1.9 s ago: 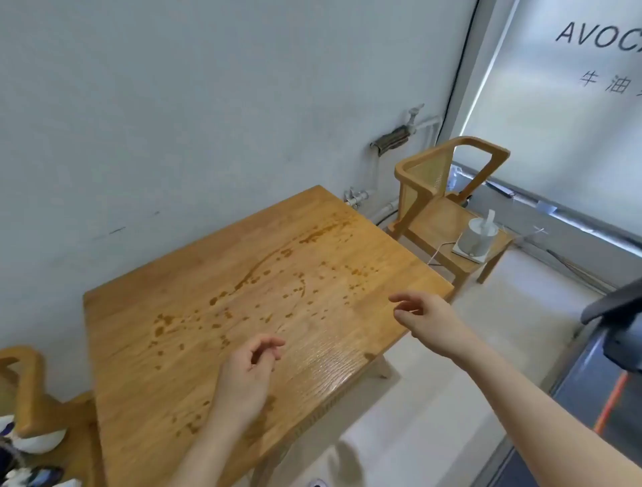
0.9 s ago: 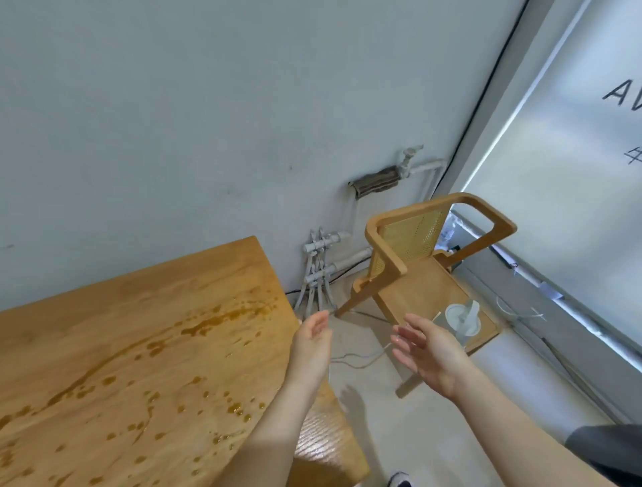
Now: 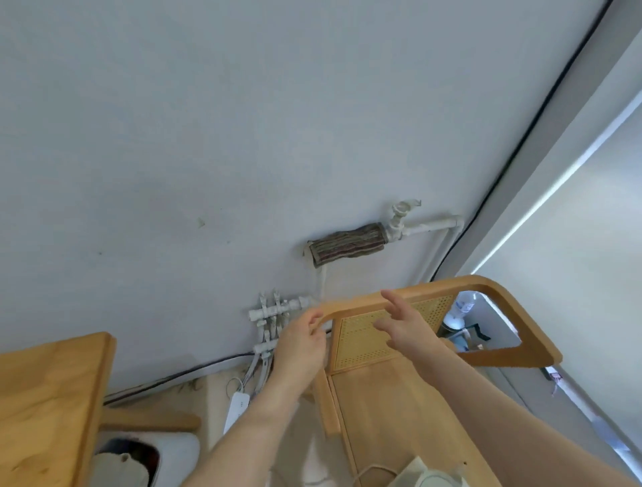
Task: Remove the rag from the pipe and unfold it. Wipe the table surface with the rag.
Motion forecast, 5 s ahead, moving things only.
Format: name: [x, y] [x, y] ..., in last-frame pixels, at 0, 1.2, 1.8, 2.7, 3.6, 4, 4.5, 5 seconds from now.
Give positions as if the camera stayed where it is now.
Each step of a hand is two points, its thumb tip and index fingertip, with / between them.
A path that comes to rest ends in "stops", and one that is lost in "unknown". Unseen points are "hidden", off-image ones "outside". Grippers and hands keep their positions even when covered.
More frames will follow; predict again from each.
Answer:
striped gray rag: [347, 244] [353, 265] [439, 330] outside outside outside outside hidden
left hand: [320, 323]/[326, 308] [352, 230]/[351, 226] [386, 304]/[402, 288] outside outside outside unknown
right hand: [373, 320]/[380, 288] [359, 252]/[361, 253] [443, 263]/[422, 280] outside outside outside unknown

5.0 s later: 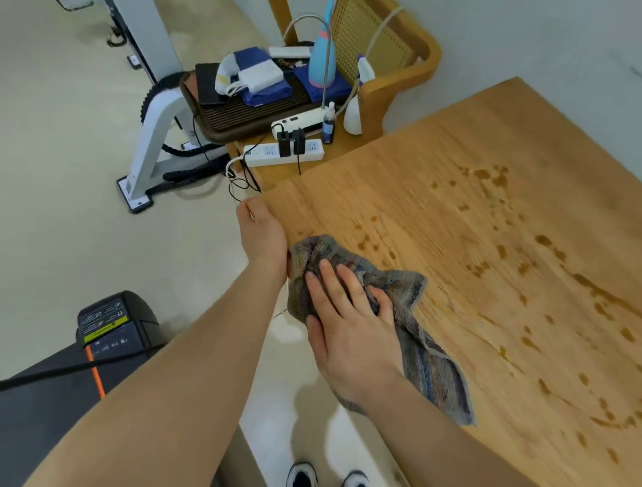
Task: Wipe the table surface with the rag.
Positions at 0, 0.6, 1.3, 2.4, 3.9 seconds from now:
striped gray rag: [376, 321] [349, 263] [352, 245] [425, 177] [470, 156]
left hand: [253, 203]/[265, 200] [254, 198]/[265, 203] [322, 149]/[321, 176] [333, 155]/[330, 175] [423, 128]/[431, 106]
right hand: [313, 315]/[315, 276] [292, 252]/[292, 224] [306, 221]/[319, 199] [407, 148]/[429, 132] [452, 133]/[474, 127]

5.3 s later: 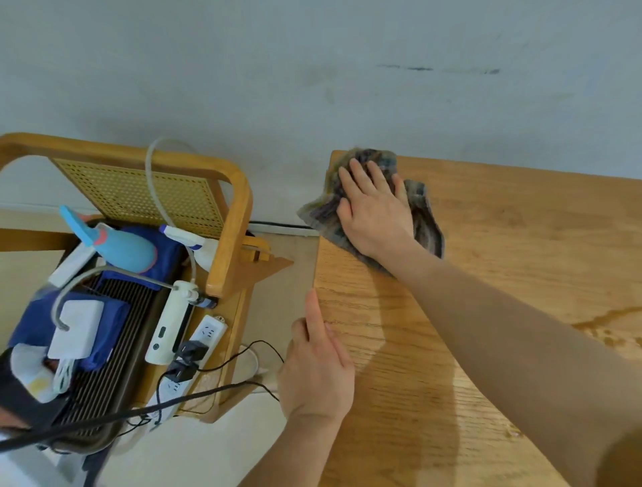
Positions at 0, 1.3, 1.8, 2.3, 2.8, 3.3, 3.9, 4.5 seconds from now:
striped gray rag: [371, 209] [410, 321] [385, 319] [407, 275] [396, 423] [415, 426] [480, 458] [453, 486]
right hand: [344, 197]/[345, 168] [377, 331]/[371, 290] [347, 321]/[342, 291] [378, 267]/[383, 234] [351, 413]/[366, 368] [376, 416]/[390, 369] [451, 440]/[471, 394] [425, 456]/[459, 417]

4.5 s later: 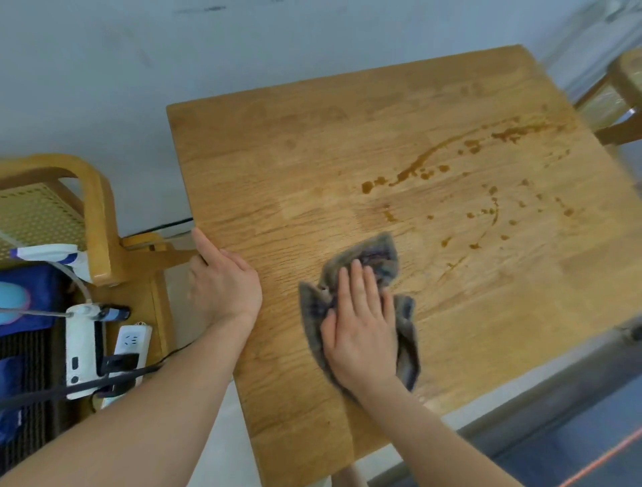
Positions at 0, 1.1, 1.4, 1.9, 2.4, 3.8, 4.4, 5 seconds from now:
striped gray rag: [361, 313] [337, 237] [306, 159] [314, 184] [293, 171] [338, 251] [320, 201] [316, 195]
left hand: [221, 250]/[192, 229] [259, 195]/[241, 171] [259, 192]/[242, 166] [261, 196]/[242, 175] [259, 191]/[241, 167] [260, 201]/[243, 173] [259, 197]/[245, 171] [301, 240]/[281, 207]
right hand: [335, 305]/[350, 269] [308, 238]/[309, 206] [280, 153]/[283, 127] [288, 191]/[280, 166] [270, 152]/[295, 116] [329, 241]/[337, 209] [306, 197]/[313, 167] [299, 188]/[304, 155]

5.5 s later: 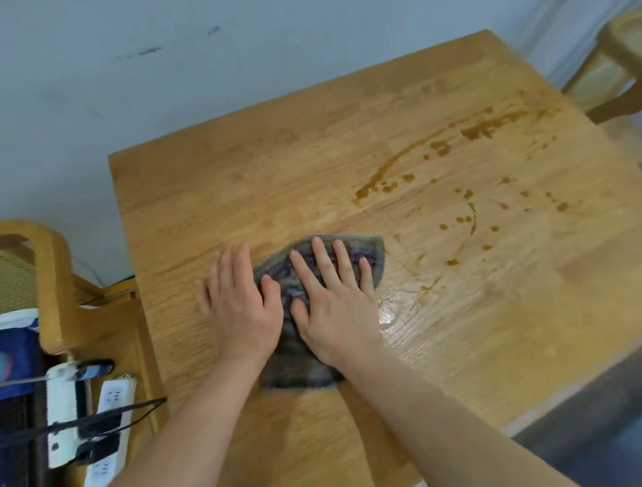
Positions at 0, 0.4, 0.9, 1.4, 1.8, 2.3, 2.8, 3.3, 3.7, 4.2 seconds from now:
striped gray rag: [316, 306] [385, 377] [334, 422] [338, 434] [444, 375] [402, 394] [382, 375] [350, 291] [368, 305] [357, 284]
left hand: [263, 278]/[243, 248] [346, 371]/[339, 326] [294, 346]/[304, 305] [296, 348]/[302, 306] [294, 346]/[302, 304] [292, 347]/[299, 306] [289, 347]/[300, 308] [287, 308]/[298, 289] [280, 250]/[279, 227] [282, 251]/[280, 230]
right hand: [295, 297]/[297, 255] [367, 370]/[381, 325] [326, 408]/[337, 358] [339, 423]/[343, 372] [455, 369]/[453, 328] [398, 379]/[394, 338] [373, 362]/[356, 321] [331, 266]/[330, 240] [359, 277]/[353, 250] [333, 283]/[338, 243]

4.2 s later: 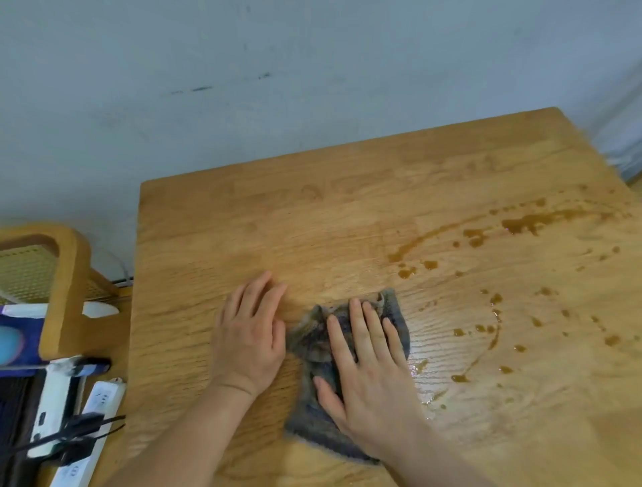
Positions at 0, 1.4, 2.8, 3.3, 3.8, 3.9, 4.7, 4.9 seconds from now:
striped gray rag: [346, 374] [309, 259] [224, 216] [289, 247] [316, 301] [326, 328] [339, 413] [389, 456]
left hand: [275, 318]/[281, 290] [276, 316]/[278, 291] [281, 320]/[280, 287] [277, 317]/[279, 289] [272, 314]/[274, 290] [273, 313]/[273, 291] [273, 316]/[274, 293] [313, 351]/[309, 313]
right hand: [319, 367]/[337, 318] [302, 265]/[290, 234] [205, 213]/[201, 186] [276, 252]/[268, 221] [299, 305]/[297, 272] [306, 338]/[301, 303] [336, 401]/[352, 353] [386, 444]/[394, 391]

